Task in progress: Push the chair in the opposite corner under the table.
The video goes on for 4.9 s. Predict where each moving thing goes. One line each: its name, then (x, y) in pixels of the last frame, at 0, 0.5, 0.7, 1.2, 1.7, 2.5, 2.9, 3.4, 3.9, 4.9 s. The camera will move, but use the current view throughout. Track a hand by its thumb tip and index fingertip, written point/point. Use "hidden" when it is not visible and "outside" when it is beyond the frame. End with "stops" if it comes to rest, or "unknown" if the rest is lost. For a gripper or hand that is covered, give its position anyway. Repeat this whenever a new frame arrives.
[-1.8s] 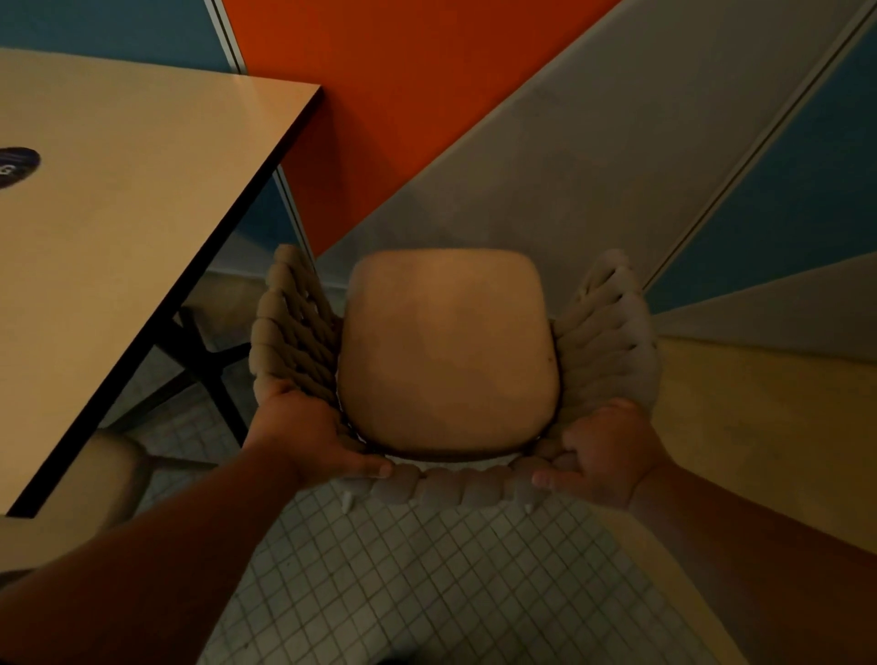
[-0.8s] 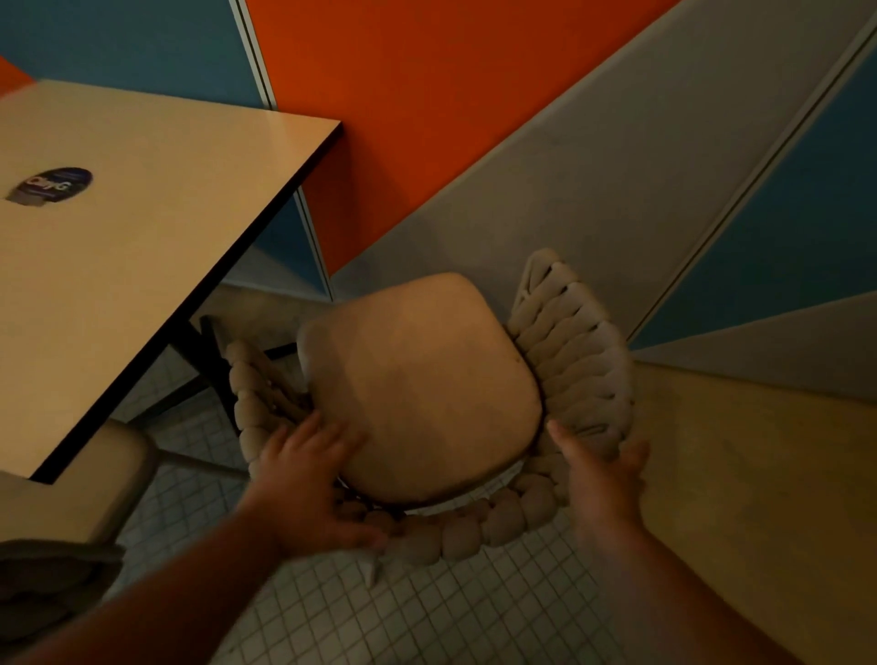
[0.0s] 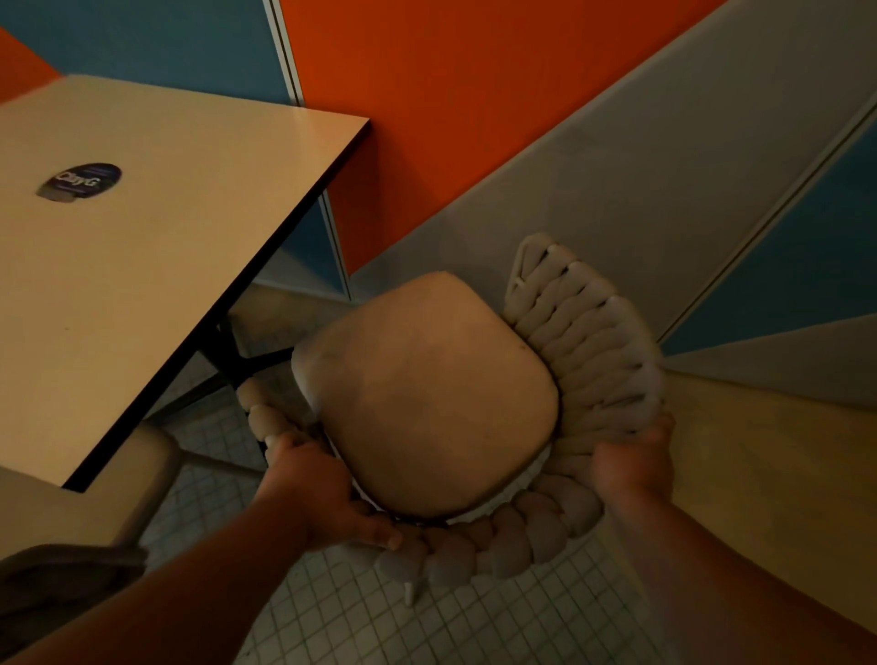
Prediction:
beige woven armchair: (445, 414) (426, 419) (432, 420) (437, 408) (447, 382) stops
left hand: (399, 538)/(382, 478) (463, 549)/(399, 531) (495, 550)/(427, 475) (529, 514)/(454, 495) (520, 566)/(474, 506) (463, 547)/(425, 463) (524, 574)/(433, 414) (501, 454)/(395, 349) (539, 322)/(421, 312) (726, 330)/(607, 368)
right hand: (615, 442)/(664, 410) (595, 378)/(622, 337) (604, 373)/(625, 331) (611, 350)/(633, 308) (531, 483)/(549, 442) (525, 495)/(570, 416) (639, 598)/(649, 410) (674, 407)/(632, 272) (666, 240)/(582, 196) (718, 238)/(608, 194)

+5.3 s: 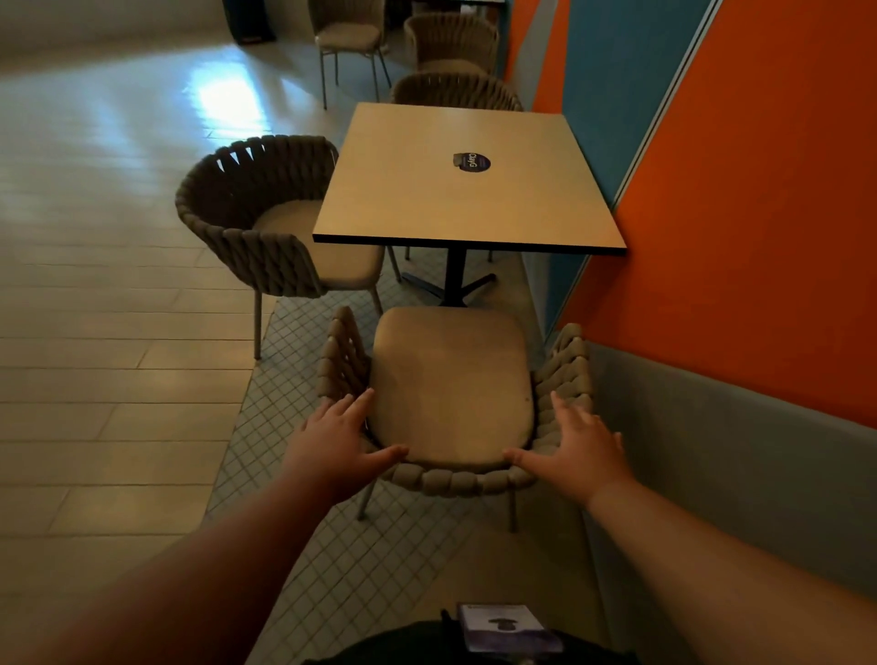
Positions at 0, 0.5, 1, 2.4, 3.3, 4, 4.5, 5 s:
beige woven armchair: (455, 404) (455, 404) (452, 414) (466, 386) (474, 390) (478, 380) stops
left hand: (408, 446)/(367, 383) (389, 397)/(359, 395) (387, 446)/(359, 449) (456, 455)/(416, 438) (465, 455)/(423, 438) (479, 434)/(435, 421) (478, 420)/(448, 409) (416, 398)/(369, 371)
right hand: (506, 447)/(555, 388) (522, 396)/(561, 396) (524, 436)/(552, 451) (506, 451)/(538, 439) (519, 454)/(547, 436) (528, 433)/(557, 418) (526, 412)/(552, 414) (551, 406)/(594, 379)

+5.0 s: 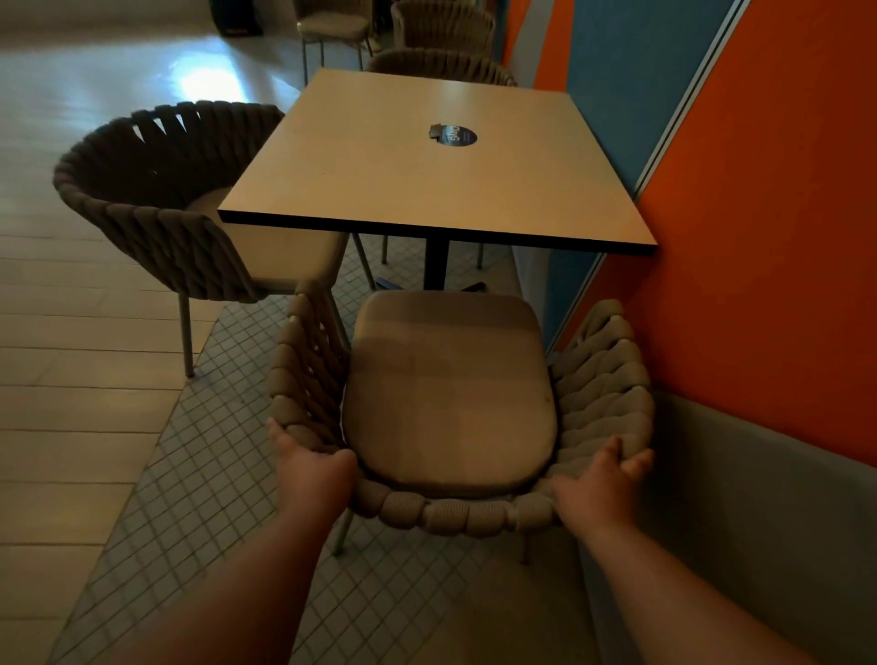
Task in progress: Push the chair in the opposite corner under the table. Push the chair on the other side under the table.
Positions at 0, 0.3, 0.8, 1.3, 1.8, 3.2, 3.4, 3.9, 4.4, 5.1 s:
beige woven armchair: (455, 414) (217, 182) stops
beige woven armchair: (192, 208) (192, 208) (192, 208) (192, 208) (192, 208) (192, 208) (192, 208) (192, 208) (192, 208) (199, 192)
left hand: (343, 462)/(270, 416) (356, 470)/(286, 405) (339, 621)/(312, 449) outside/(180, 481) outside outside outside outside (33, 47)/(87, 31) (91, 132)/(149, 154)
right hand: (553, 477)/(618, 436) (543, 493)/(617, 439) (582, 644)/(648, 460) outside/(520, 466) outside/(87, 422) outside outside/(14, 91) outside/(96, 72) (16, 66)/(104, 113) (61, 130)/(103, 181)

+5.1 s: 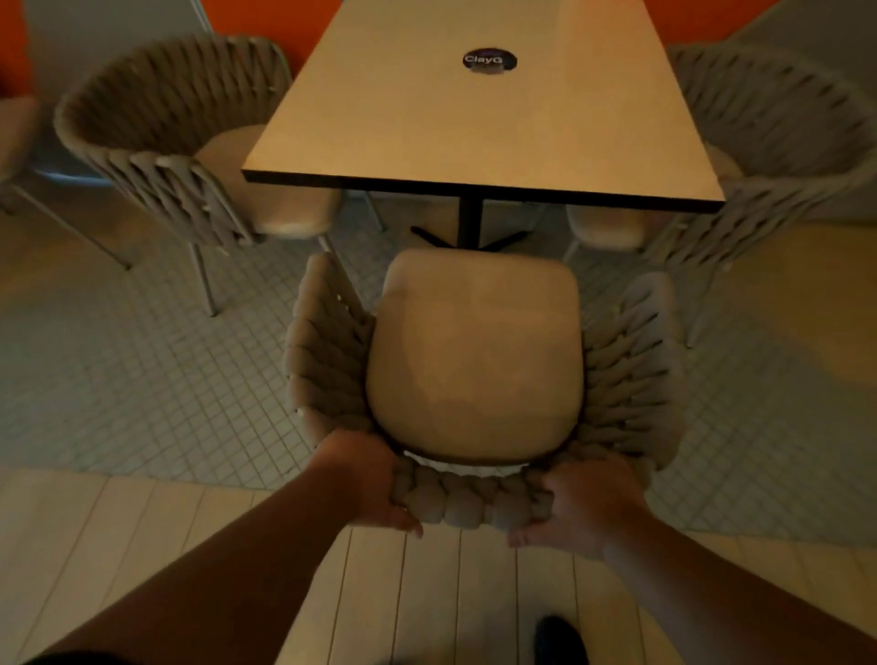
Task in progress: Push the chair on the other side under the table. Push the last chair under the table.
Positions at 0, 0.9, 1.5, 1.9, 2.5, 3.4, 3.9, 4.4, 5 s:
beige woven armchair: (477, 381) (472, 383) (442, 355) (431, 353) (444, 366) (447, 343) stops
left hand: (427, 536)/(404, 467) (424, 538)/(394, 483) (380, 485)/(356, 441) (372, 408)/(337, 342) (307, 405)/(257, 355) (366, 432)/(338, 366) (366, 506)/(327, 371) (296, 521)/(226, 370) outside
right hand: (501, 544)/(532, 489) (502, 546)/(534, 495) (455, 495)/(505, 465) (497, 402)/(530, 374) (592, 391)/(636, 358) (549, 408)/(617, 349) (519, 522)/(590, 370) (460, 555)/(533, 361) outside/(32, 287)

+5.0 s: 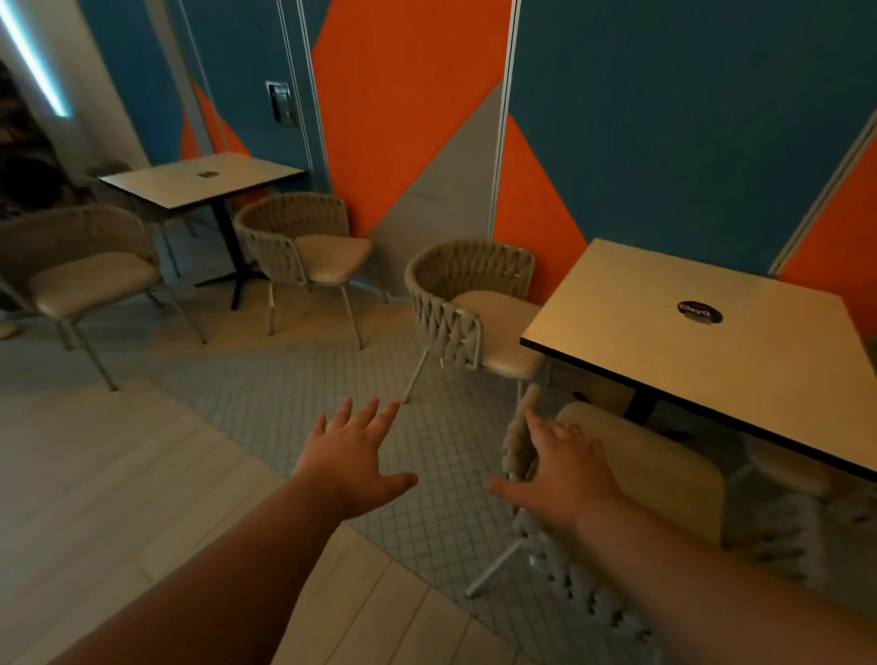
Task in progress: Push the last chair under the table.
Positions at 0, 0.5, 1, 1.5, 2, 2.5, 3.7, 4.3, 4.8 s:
beige woven armchair: (480, 313) (480, 313) (480, 313) (480, 313) (480, 313) (480, 313) (465, 288) (479, 281) (479, 272)
left hand: (417, 469)/(392, 390) (356, 374)/(342, 313) (343, 282)/(334, 237) (339, 241)/(349, 210) (386, 217)/(400, 196) (416, 212)/(439, 204) (412, 255)/(436, 271) (431, 263)/(446, 267) (468, 258)/(477, 245)
right hand: (485, 476)/(529, 403) (402, 372)/(453, 329) (385, 281)/(427, 252) (371, 248)/(420, 239) (408, 234)/(450, 228) (428, 234)/(468, 238) (407, 262)/(431, 279) (426, 271)/(433, 293) (452, 288)/(456, 307)

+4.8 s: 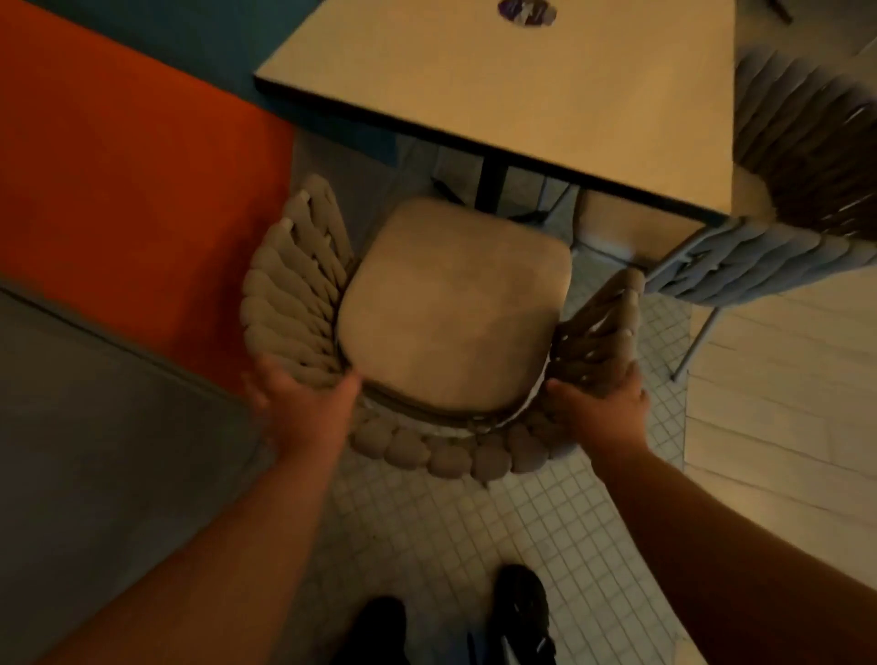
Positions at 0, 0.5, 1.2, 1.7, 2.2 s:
left hand: (362, 372)/(262, 356) (328, 380)/(308, 378) (310, 391)/(285, 392) (387, 408)/(330, 357) (322, 404)/(244, 344)
right hand: (549, 386)/(620, 365) (569, 392)/(597, 388) (550, 400)/(575, 396) (494, 423)/(555, 356) (502, 394)/(521, 328)

